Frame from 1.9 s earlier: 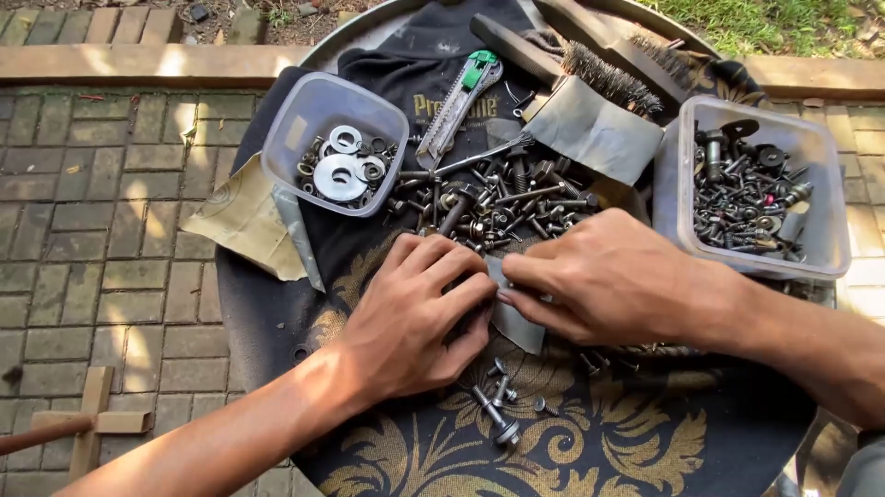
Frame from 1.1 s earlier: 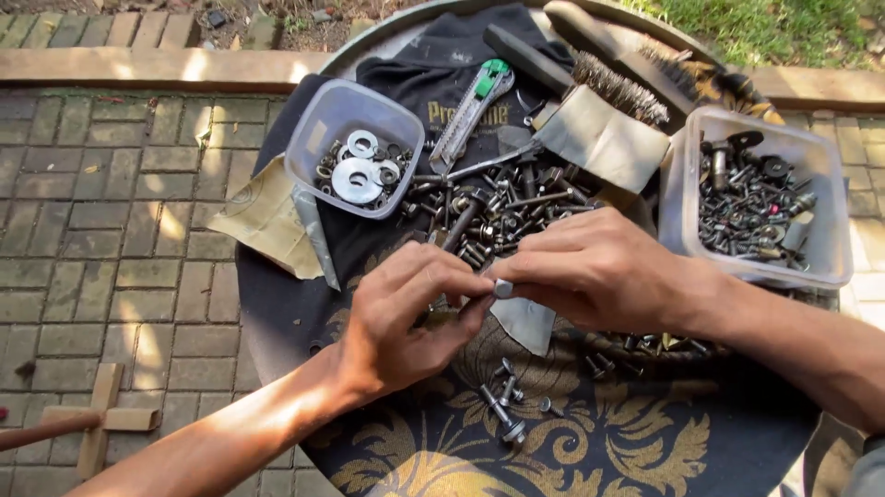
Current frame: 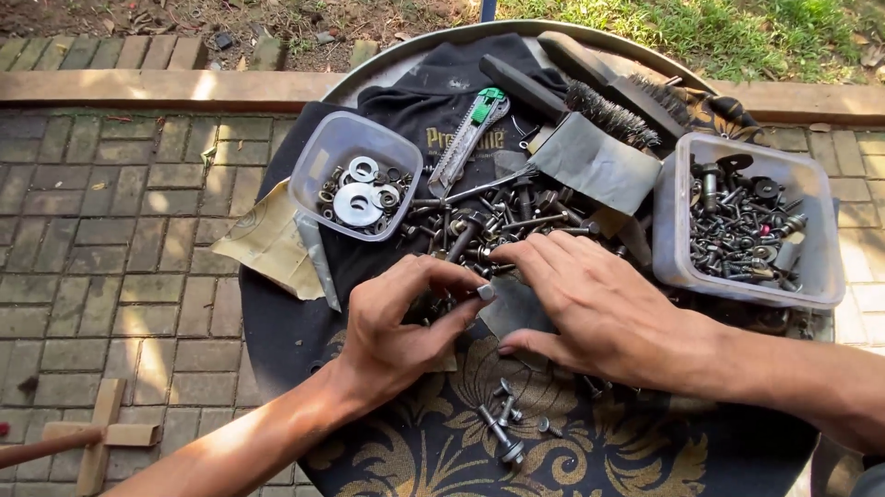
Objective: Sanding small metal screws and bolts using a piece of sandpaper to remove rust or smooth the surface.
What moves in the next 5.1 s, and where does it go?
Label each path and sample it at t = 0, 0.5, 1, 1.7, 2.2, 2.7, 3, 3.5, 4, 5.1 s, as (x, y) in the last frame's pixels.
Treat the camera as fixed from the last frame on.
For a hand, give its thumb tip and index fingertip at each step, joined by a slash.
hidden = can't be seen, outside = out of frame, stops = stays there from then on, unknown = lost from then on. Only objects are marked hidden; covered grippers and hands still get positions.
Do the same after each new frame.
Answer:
small grey sandpaper piece with tan backing: (514, 312) (523, 254) (500, 273) (466, 303) (451, 260) (454, 271) (453, 282) (457, 298) (456, 297) (458, 308)
small silver hex-head bolt: (487, 293) (480, 285) (471, 283) (468, 281) (462, 273) (457, 264) (461, 269) (464, 272) (461, 273) (466, 284)
left hand: (484, 297)/(479, 285) (475, 295)/(469, 285) (467, 296)/(468, 279) (467, 293)/(464, 285) (464, 280)/(463, 269) (451, 274)/(458, 265) (457, 277)/(461, 268) (458, 280)/(460, 269) (457, 286)/(458, 279) (460, 289)/(462, 282)
right hand: (495, 349)/(496, 260) (509, 258)/(512, 244) (502, 288)/(487, 268) (490, 331)/(468, 312) (477, 272)/(455, 258) (482, 306)/(456, 284) (480, 305)/(466, 285) (477, 315)/(465, 302) (467, 319)/(468, 308) (474, 326)/(465, 318)

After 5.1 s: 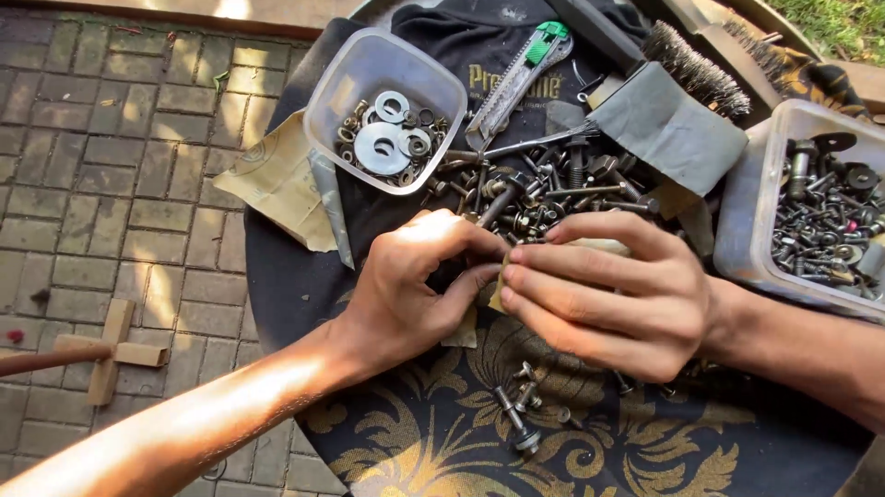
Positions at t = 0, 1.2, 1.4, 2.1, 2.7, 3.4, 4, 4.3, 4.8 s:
small grey sandpaper piece with tan backing: (503, 290) (516, 248) (511, 250) (496, 290) (499, 294) (506, 264) (506, 268) (495, 302) (500, 281)
right hand: (521, 314)/(507, 302) (535, 280)/(518, 257) (523, 287)/(513, 268) (513, 328)/(512, 302) (529, 331)/(507, 300) (518, 290)/(512, 269) (524, 302)/(512, 276) (529, 335)/(504, 311) (516, 308)/(517, 283)

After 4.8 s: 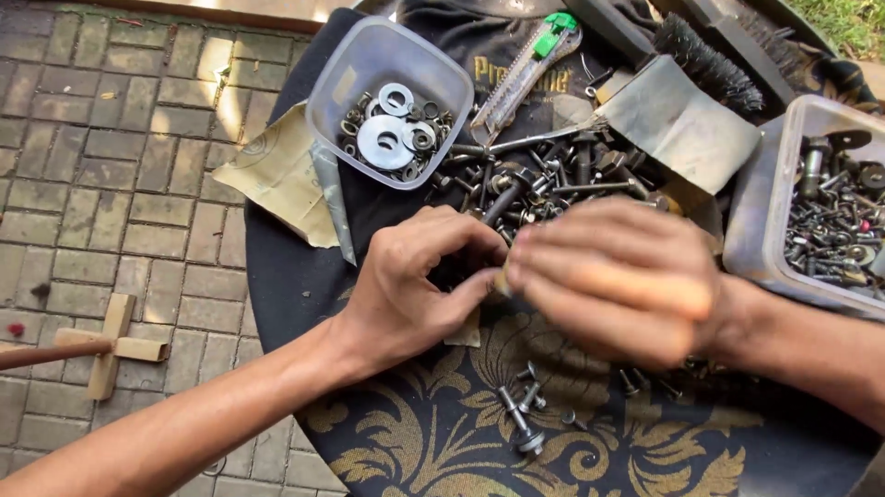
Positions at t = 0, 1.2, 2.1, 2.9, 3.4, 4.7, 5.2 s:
small grey sandpaper piece with tan backing: (505, 279) (520, 281) (523, 254) (514, 261) (516, 251) (520, 238) (486, 262)
small silver hex-head bolt: hidden (510, 253) (506, 248) (506, 253) (509, 263) (511, 258) (459, 276)
left hand: (509, 268)/(499, 261) (504, 259)/(507, 250) (502, 258)/(505, 252) (505, 266)/(495, 264) (503, 271)/(489, 269) (504, 268)/(496, 261) (453, 284)/(454, 268)
right hand: (521, 307)/(522, 281) (545, 308)/(539, 288) (562, 294)/(528, 263) (547, 298)/(534, 264) (553, 282)/(527, 251) (544, 271)/(529, 242) (480, 287)/(501, 274)

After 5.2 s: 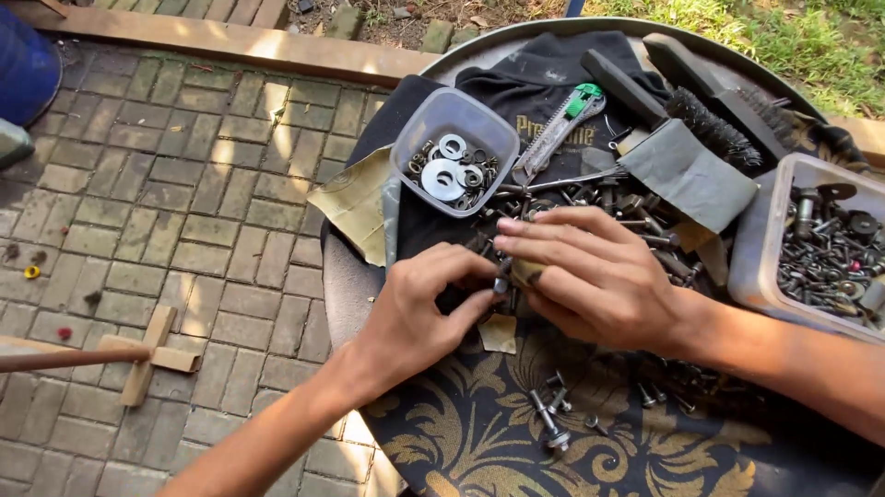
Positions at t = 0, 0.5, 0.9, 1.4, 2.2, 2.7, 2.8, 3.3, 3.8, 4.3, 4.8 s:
small grey sandpaper piece with tan backing: (526, 272) (541, 287) (524, 273) (570, 250) (520, 270) (514, 277) (515, 283) (519, 267) (523, 270) (517, 297) (518, 305)
small silver hex-head bolt: (501, 286) (490, 290) (494, 298) hidden hidden hidden hidden hidden hidden hidden (509, 267)
left hand: (496, 292)/(497, 279) (491, 296)/(494, 286) (496, 305)/(496, 295) (542, 284)/(554, 269) (496, 269)/(508, 258) (490, 265)/(504, 259) (483, 265)/(503, 257) (491, 268)/(505, 262) stops
right hand: (522, 290)/(537, 283) (524, 308)/(531, 296) (533, 291)/(531, 279) (563, 252)/(569, 237) (543, 288)/(525, 270) (525, 290)/(517, 273) (517, 295)/(521, 281) (525, 287)/(522, 268) (538, 288)/(526, 267) (531, 311)/(521, 286) (536, 321)/(520, 304)

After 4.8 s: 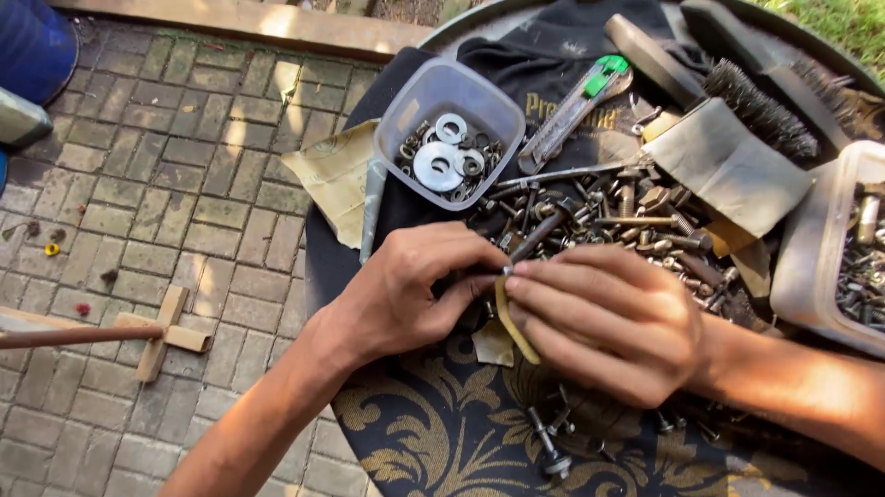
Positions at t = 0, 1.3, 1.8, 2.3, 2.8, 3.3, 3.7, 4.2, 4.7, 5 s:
small grey sandpaper piece with tan backing: (513, 320) (514, 306) (510, 271) (519, 257) (511, 284) (505, 300) (515, 280) (524, 260) (565, 307) (556, 278)
small silver hex-head bolt: (507, 271) hidden hidden (508, 276) (508, 274) (508, 273) (509, 274) (511, 276) (510, 274) (516, 301)
left hand: (491, 277)/(504, 272) (493, 283)/(506, 281) (485, 284)/(500, 275) (500, 280)/(498, 276) (496, 278)/(506, 273) (493, 276)/(505, 271) (490, 283)/(505, 282) (499, 278)/(508, 276) (511, 286)/(502, 279) (520, 308)/(505, 301)
right hand: (533, 342)/(517, 318) (529, 341)/(521, 312) (527, 316)/(520, 298) (545, 318)/(530, 287) (541, 336)/(522, 302) (533, 344)/(517, 317) (534, 335)/(529, 307) (543, 316)/(527, 291) (550, 290)/(550, 241) (543, 341)/(520, 320)

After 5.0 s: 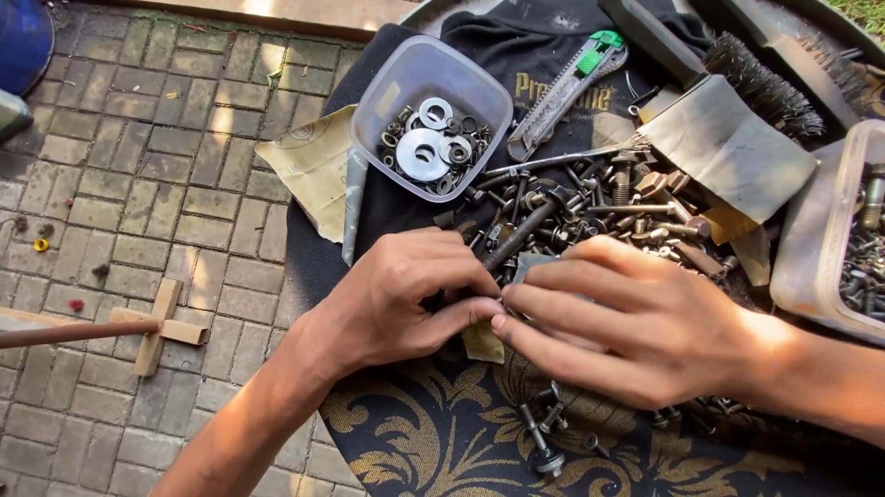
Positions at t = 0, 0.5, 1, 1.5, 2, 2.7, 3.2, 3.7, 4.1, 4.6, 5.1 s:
small grey sandpaper piece with tan backing: (539, 276) (568, 322) (575, 340) (576, 341) (559, 332) (554, 319) stops
left hand: (503, 307)/(487, 300) (532, 324)/(521, 298) (535, 367)/(533, 335) (523, 405)/(539, 355) (525, 383)/(525, 330) (519, 368)/(529, 314) (514, 357)/(514, 312) (515, 354)/(519, 314) (513, 347)/(518, 310) stops
right hand: (526, 343)/(502, 321) (599, 273)/(541, 263) (549, 292)/(554, 286) (553, 277)/(552, 279) (539, 284)/(545, 278) (565, 304)/(564, 291) (564, 285)/(592, 295) (568, 279)/(582, 269) (558, 332)/(580, 325) (579, 304)/(593, 284) (579, 292)/(594, 281)

